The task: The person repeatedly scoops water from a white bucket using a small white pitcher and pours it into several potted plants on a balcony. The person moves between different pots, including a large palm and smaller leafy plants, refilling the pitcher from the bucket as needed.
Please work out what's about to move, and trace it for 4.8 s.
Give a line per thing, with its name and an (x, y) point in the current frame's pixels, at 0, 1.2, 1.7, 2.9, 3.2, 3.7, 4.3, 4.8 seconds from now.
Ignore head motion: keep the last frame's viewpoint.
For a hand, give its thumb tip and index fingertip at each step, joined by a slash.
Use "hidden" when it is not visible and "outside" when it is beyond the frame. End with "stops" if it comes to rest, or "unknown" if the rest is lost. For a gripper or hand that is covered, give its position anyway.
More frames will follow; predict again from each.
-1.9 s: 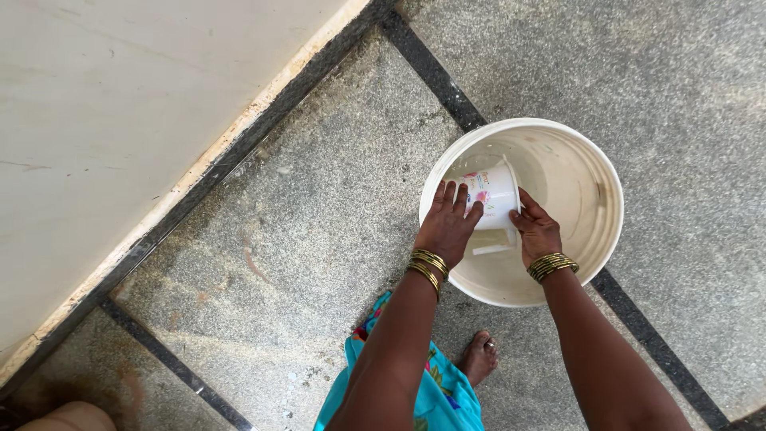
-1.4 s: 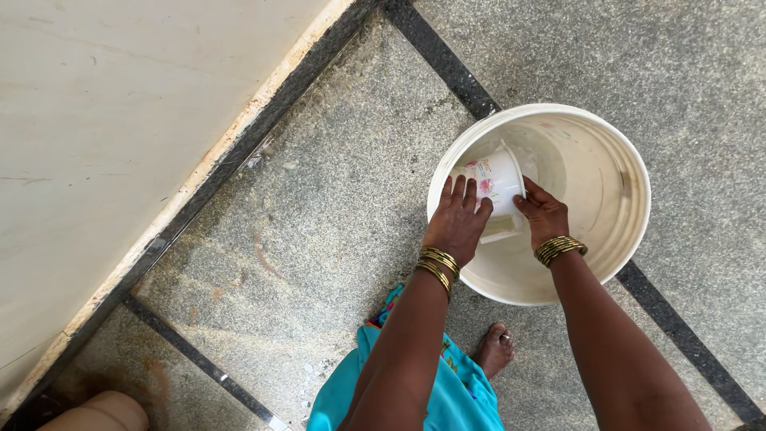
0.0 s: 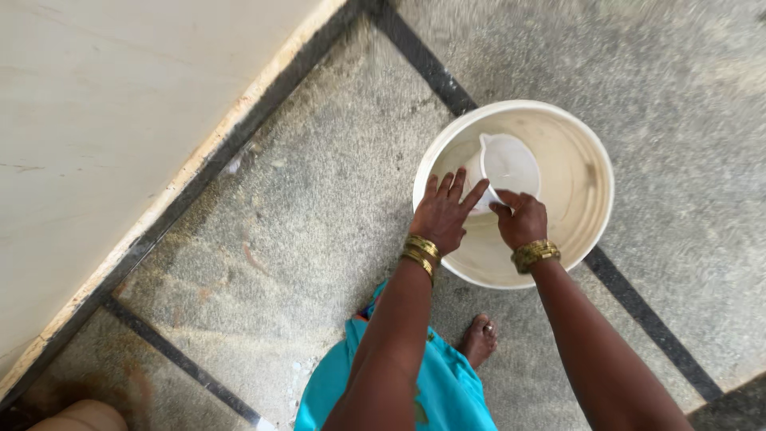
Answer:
white floral plastic pitcher: (502, 174) (391, 276) outside outside outside outside outside outside
left hand: (462, 230)/(484, 179) outside/(262, 368) outside outside outside outside outside outside
right hand: (494, 205)/(498, 194) (403, 327)/(397, 286) outside outside outside outside outside outside

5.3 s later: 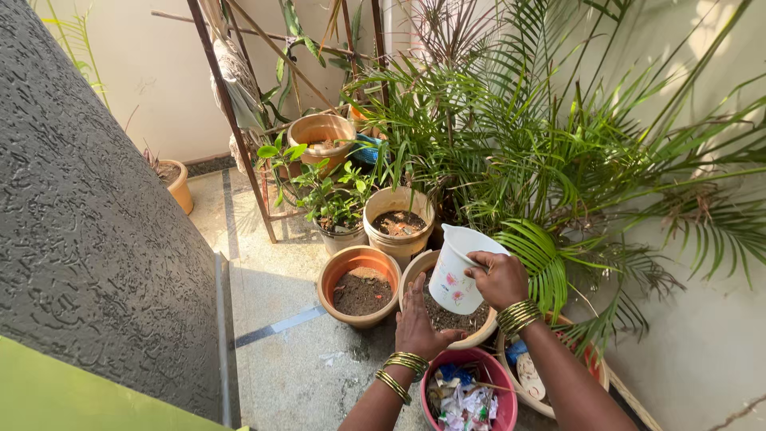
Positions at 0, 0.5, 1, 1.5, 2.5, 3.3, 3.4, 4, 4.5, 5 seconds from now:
white floral plastic pitcher: (466, 269) (433, 222) (412, 192) (404, 177) (468, 148) (500, 145) (501, 144) (508, 139) (513, 133) (515, 129)
left hand: (464, 339)/(418, 275) (439, 280)/(391, 242) (408, 241)/(381, 222) (384, 208)/(388, 202) (437, 150)/(467, 163) (477, 135)/(500, 157) (481, 133)/(502, 153) (492, 125)/(494, 152) (497, 121)/(497, 147) (499, 115)/(508, 141)
right hand: (469, 269)/(469, 257) (436, 223)/(436, 213) (412, 193)/(414, 186) (397, 167)/(401, 161) (467, 142)/(473, 136) (510, 141)/(519, 135) (513, 137)/(523, 132) (525, 130)/(533, 127) (530, 121)/(538, 115) (533, 118)/(539, 115)

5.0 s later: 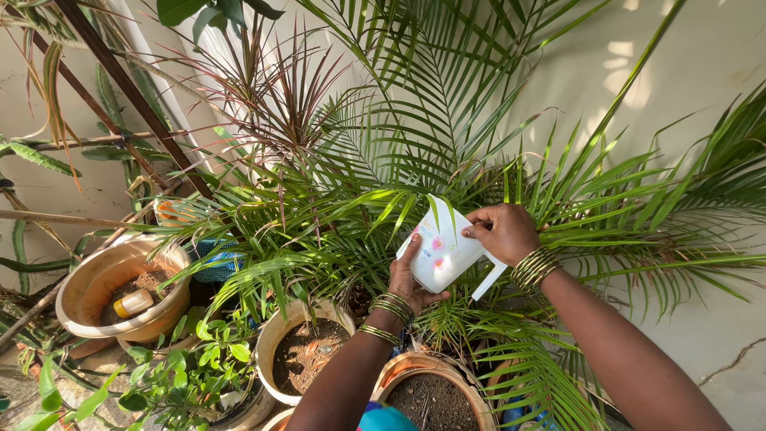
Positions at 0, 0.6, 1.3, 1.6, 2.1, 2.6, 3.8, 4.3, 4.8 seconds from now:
white floral plastic pitcher: (443, 245) (457, 226) (463, 221) (462, 219) (464, 217) (463, 215) stops
left hand: (417, 236)/(429, 249) (432, 215)/(425, 232) (437, 208)/(439, 228) (438, 206)/(440, 225) (437, 204)/(418, 229) (438, 202)/(418, 225) (441, 200)/(418, 224) stops
right hand: (466, 232)/(468, 223) (479, 212)/(484, 201) (484, 208)/(490, 194) (484, 206)/(491, 193) (485, 203)/(491, 192) stops

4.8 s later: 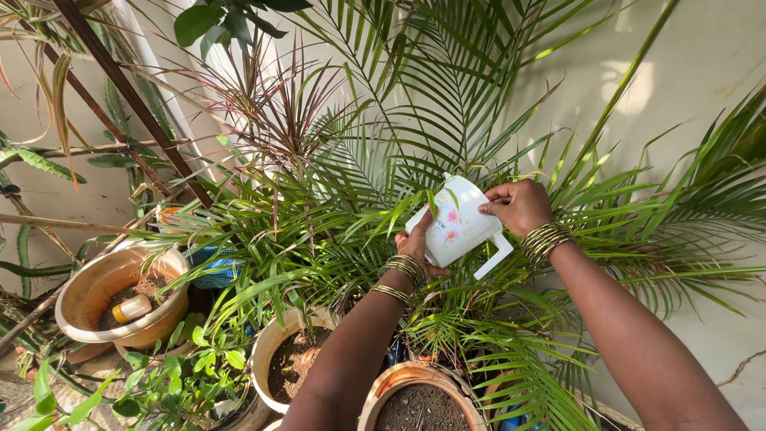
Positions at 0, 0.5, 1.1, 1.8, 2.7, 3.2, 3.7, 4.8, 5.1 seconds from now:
white floral plastic pitcher: (456, 223) (455, 221) (457, 217) (455, 215) (455, 214) (456, 214) (452, 213) (382, 205) (340, 200)
left hand: (433, 209)/(410, 232) (434, 205)/(404, 230) (436, 202)/(403, 228) (437, 202)/(401, 227) (437, 200)/(400, 223) (437, 200)/(402, 223) (435, 199)/(398, 222) (354, 189)/(344, 216) (308, 188)/(320, 204)
right hand: (481, 210)/(487, 199) (480, 208)/(487, 196) (481, 205)/(488, 195) (481, 206)/(488, 195) (482, 204)/(487, 195) (482, 204)/(488, 194) (481, 204)/(485, 195) (407, 193)/(415, 180) (364, 187)/(375, 174)

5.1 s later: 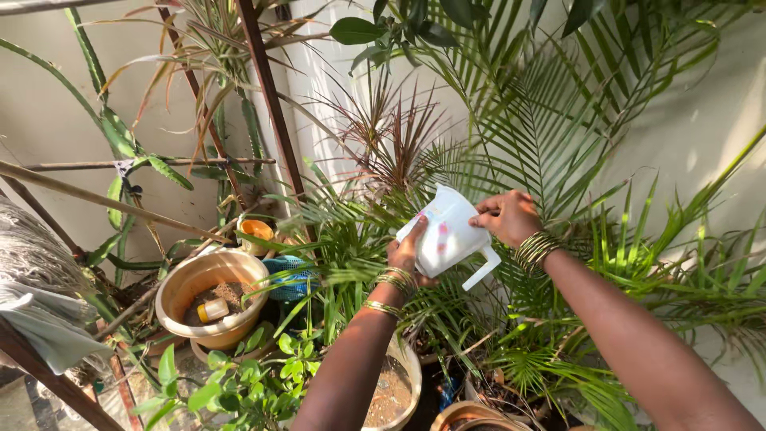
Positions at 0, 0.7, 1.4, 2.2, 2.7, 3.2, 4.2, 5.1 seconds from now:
white floral plastic pitcher: (446, 232) (413, 223) (406, 216) (394, 211) (361, 211) (333, 223) (320, 224) (322, 181)
left hand: (423, 218)/(421, 234) (395, 208)/(389, 221) (387, 204)/(367, 218) (374, 202)/(357, 222) (336, 206)/(322, 227) (307, 213)/(299, 237) (294, 213)/(299, 229) (300, 171)/(301, 185)
right hand: (473, 223)/(483, 212) (435, 214)/(441, 205) (426, 208)/(432, 202) (416, 202)/(418, 193) (381, 199)/(384, 191) (352, 212)/(354, 204) (345, 211)/(344, 201) (343, 171)/(346, 167)

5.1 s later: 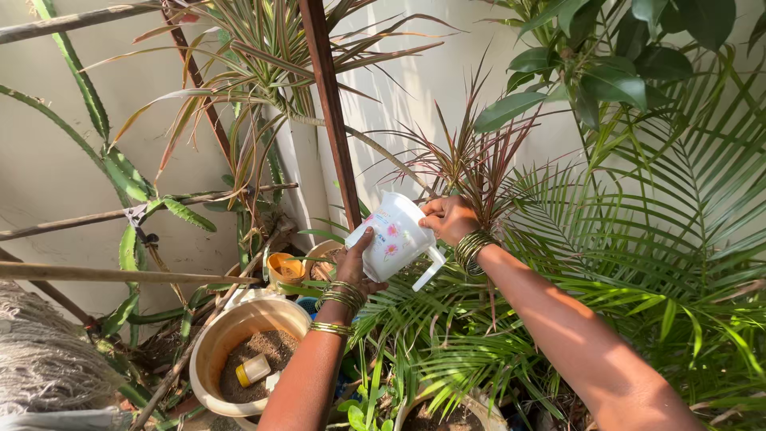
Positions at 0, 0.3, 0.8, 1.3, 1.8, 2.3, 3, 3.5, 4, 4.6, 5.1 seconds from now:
white floral plastic pitcher: (393, 236) (393, 233) (395, 223) (398, 217) (402, 216) (418, 234) (550, 312) outside outside outside outside
left hand: (370, 231)/(362, 239) (373, 227)/(364, 234) (376, 215)/(361, 223) (377, 207)/(353, 218) (375, 212)/(367, 219) (386, 236)/(385, 235) (510, 333)/(485, 314) outside/(665, 430) outside outside outside
right hand: (420, 223)/(420, 215) (424, 220)/(424, 211) (426, 212)/(426, 206) (431, 213)/(433, 209) (435, 215)/(437, 212) (455, 229)/(455, 222) (610, 310)/(611, 293) outside outside outside outside

